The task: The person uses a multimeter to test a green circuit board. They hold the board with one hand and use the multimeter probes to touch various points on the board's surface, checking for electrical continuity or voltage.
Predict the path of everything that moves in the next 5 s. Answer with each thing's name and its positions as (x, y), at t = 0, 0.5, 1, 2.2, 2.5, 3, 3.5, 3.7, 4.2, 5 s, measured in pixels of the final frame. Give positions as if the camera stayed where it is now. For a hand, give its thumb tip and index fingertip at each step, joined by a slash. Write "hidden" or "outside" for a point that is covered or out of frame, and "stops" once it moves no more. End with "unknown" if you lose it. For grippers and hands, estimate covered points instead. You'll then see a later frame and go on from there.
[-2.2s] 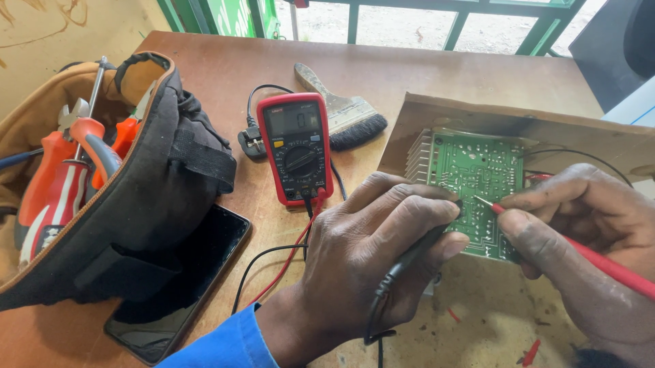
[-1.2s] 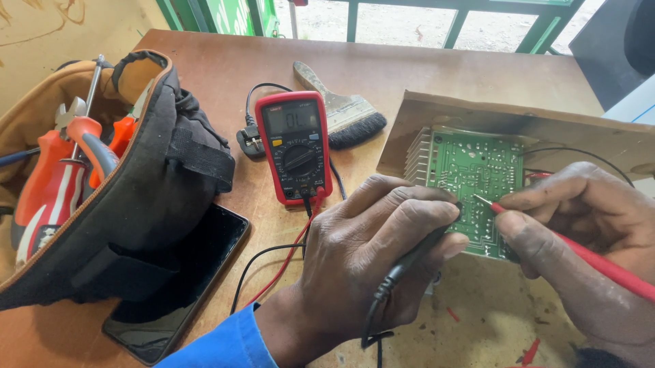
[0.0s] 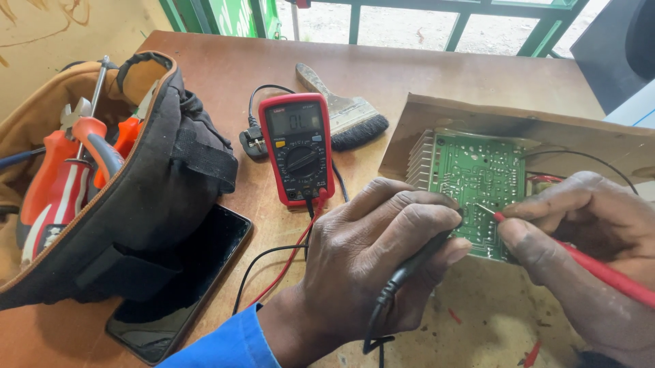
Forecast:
red multimeter probe: (580, 260) (581, 260) (581, 260) (581, 257) (578, 259) (600, 189) (620, 188) (598, 229) (600, 224) (573, 218)
black multimeter probe: (422, 256) (422, 257) (420, 257) (421, 254) (420, 255) (419, 254) (411, 247) (418, 251) (445, 195) (421, 216)
green circuit board on brown panel: (477, 194) (477, 194) (477, 194) (477, 194) (477, 194) (477, 194) (475, 196) (484, 198) (497, 201) (489, 200)
left hand: (458, 237)/(452, 228) (459, 238)/(453, 228) (458, 237)/(451, 230) (456, 233)/(453, 223) (457, 233)/(451, 223) (455, 233)/(451, 223) (454, 220)/(456, 192) (462, 224)/(469, 188) (489, 190)/(488, 164) (463, 197)/(468, 168)
right hand: (505, 225)/(512, 222) (506, 224)/(515, 224) (503, 226)/(513, 224) (507, 219)/(511, 214) (500, 221)/(510, 217) (607, 223)/(597, 251) (619, 207)/(625, 188) (545, 202)/(560, 189) (550, 196)/(552, 179) (527, 196)/(541, 179)

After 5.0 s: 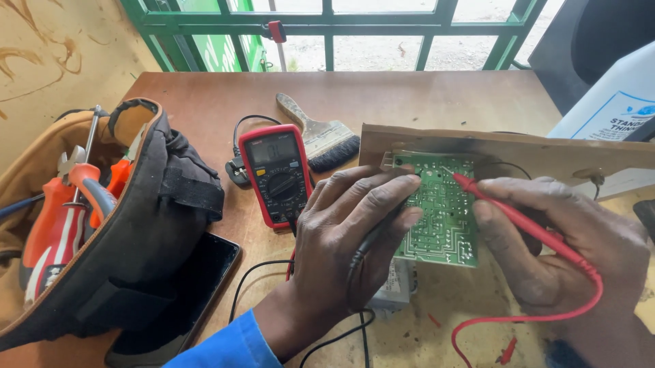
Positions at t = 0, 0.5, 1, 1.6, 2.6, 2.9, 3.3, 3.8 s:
red multimeter probe: (517, 218) (504, 223) (485, 217) (479, 223) (483, 216) (478, 216) (482, 215) (515, 215)
black multimeter probe: (381, 227) (366, 222) (367, 218) (363, 215) (363, 221) (366, 227) (366, 229) (344, 224)
green circuit board on brown panel: (434, 209) (425, 208) (425, 208) (418, 207) stops
left hand: (413, 208)/(417, 182) (389, 204)/(392, 181) (390, 203)/(393, 182) (383, 202)/(388, 177) (384, 206)/(384, 191) (384, 209)/(386, 195) (386, 210)/(385, 200) (368, 209)/(372, 197)
right hand: (477, 201)/(488, 185) (470, 220)/(476, 191) (461, 218)/(457, 179) (455, 223)/(447, 186) (462, 221)/(455, 179) (461, 221)/(448, 180) (462, 217)/(450, 178) (496, 210)/(484, 182)

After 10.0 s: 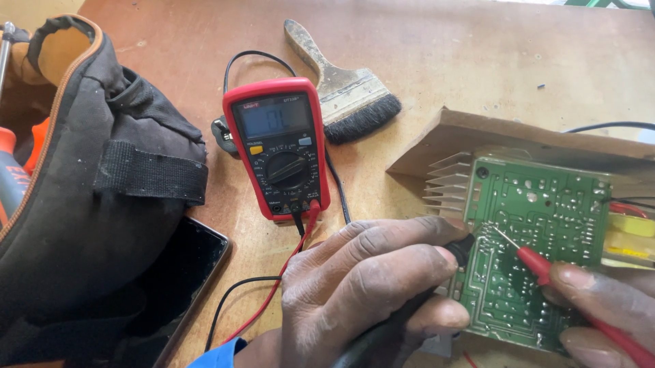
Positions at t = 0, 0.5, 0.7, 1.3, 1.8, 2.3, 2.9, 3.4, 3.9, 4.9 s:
red multimeter probe: (578, 304) (577, 300) (587, 294) (578, 306) (584, 309) (594, 298) (586, 311) (586, 313) (589, 315) hidden
black multimeter probe: (409, 310) (406, 309) (408, 314) (401, 319) (402, 322) (413, 343) (432, 359) (435, 355) (435, 357) (497, 300)
left hand: (455, 308)/(447, 260) (458, 302)/(448, 260) (461, 306)/(448, 263) (457, 311)/(447, 267) (457, 320)/(443, 268) (471, 351)/(453, 285) (491, 363)/(475, 302) (495, 354)/(475, 302) (494, 348)/(469, 300) (512, 317)/(497, 309)
right hand: (541, 277)/(533, 195) (561, 305)/(497, 252) (585, 280)/(559, 288) (562, 317)/(555, 261) (568, 335)/(557, 259) (581, 286)/(514, 287) (583, 331)/(572, 274) (578, 325)/(558, 273) (582, 344)/(565, 280) unknown

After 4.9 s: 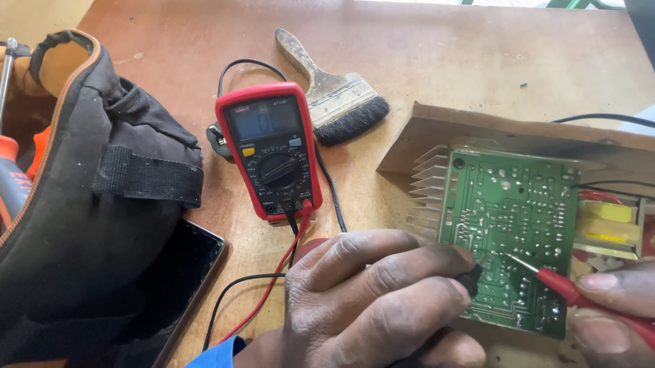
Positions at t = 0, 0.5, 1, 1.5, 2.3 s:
black multimeter probe: (467, 284) (450, 264) (453, 276) (544, 334) outside
left hand: (479, 298)/(467, 293) (422, 273)/(436, 272) (412, 300)/(466, 298) outside outside

